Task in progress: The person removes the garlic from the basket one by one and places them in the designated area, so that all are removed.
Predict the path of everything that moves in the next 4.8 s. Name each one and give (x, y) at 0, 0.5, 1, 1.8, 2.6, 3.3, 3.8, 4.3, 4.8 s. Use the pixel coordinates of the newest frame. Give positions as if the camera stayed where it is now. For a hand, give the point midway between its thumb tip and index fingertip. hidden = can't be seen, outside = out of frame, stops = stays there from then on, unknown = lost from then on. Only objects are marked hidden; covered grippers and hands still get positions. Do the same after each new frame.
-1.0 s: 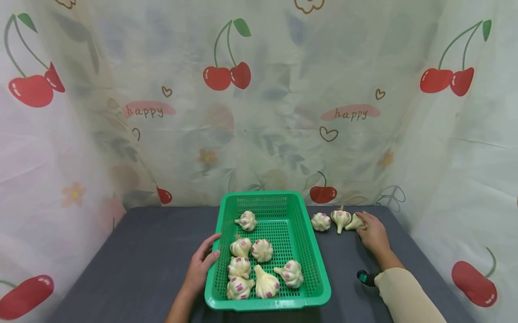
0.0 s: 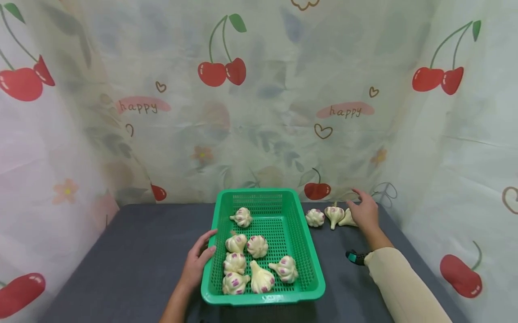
white garlic bulb with purple marks: (257, 247) (257, 247) (257, 247) (257, 247) (257, 247) (257, 258) (260, 253) (271, 236) (288, 216)
right hand: (347, 193) (327, 182) (297, 181) (262, 196) (254, 236) (246, 253) (251, 247) (262, 231) (280, 213)

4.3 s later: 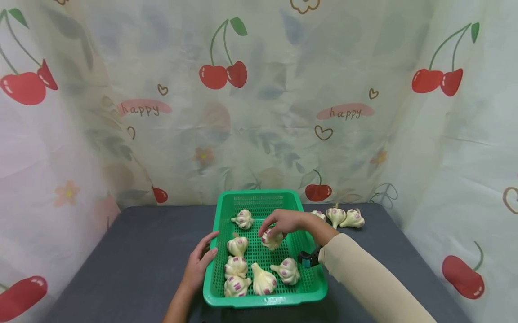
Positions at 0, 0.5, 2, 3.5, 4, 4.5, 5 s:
white garlic bulb with purple marks: (272, 238) (289, 217) (327, 219) (322, 237) stops
right hand: (263, 233) (281, 214) (322, 214) (318, 226) (321, 218) (317, 209) (306, 208)

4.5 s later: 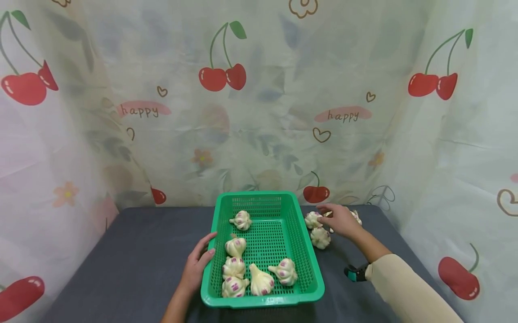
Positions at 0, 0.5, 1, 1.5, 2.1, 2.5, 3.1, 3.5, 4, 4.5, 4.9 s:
white garlic bulb with stem: (285, 272) (285, 272) (285, 272) (285, 272) (285, 272) (281, 276) (278, 280) (276, 272) (272, 253) (275, 236) (280, 225)
right hand: (314, 211) (304, 209) (290, 209) (275, 221) (268, 251) (268, 264) (273, 272) (273, 264) (268, 248) (272, 230) (277, 219)

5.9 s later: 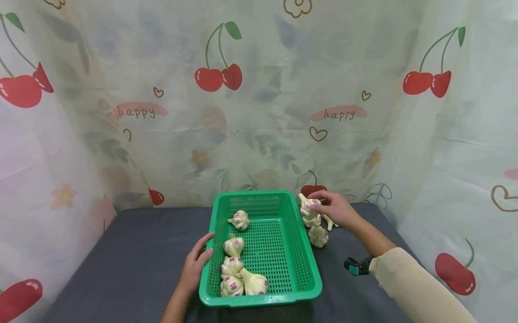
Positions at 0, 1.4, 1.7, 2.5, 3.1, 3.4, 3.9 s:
white garlic bulb with stem: (310, 209) (342, 238) (344, 244) (340, 239) stops
right hand: (307, 201) (334, 232) (334, 237) (336, 220) (328, 226) (317, 229) (302, 230)

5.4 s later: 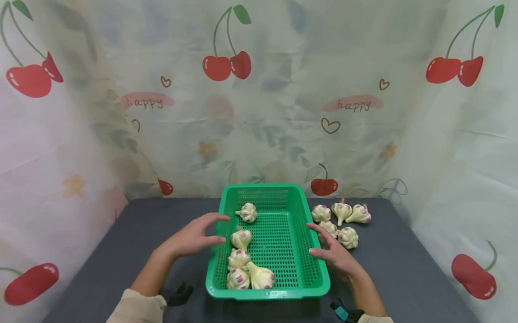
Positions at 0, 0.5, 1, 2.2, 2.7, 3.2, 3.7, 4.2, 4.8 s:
long-stemmed white garlic bulb: (261, 277) (261, 277) (261, 277) (269, 279) (272, 263) (267, 236) (258, 212) (241, 192) (218, 188)
left hand: (230, 227) (254, 228) (261, 252) (276, 277) (281, 259) (277, 236) (265, 210) (247, 188) (222, 183)

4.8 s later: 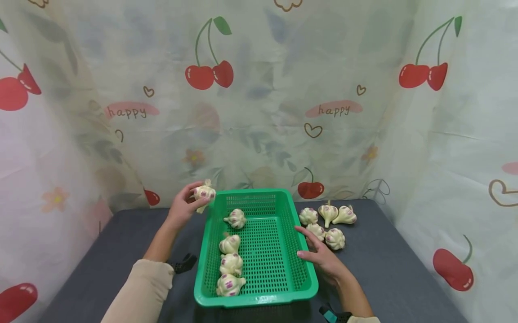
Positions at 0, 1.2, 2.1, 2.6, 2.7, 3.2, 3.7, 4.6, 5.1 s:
long-stemmed white garlic bulb: (204, 195) (188, 220) stops
left hand: (208, 190) (194, 215) (188, 215) (186, 203) (189, 199) (220, 180) (241, 188) (248, 211) (246, 220)

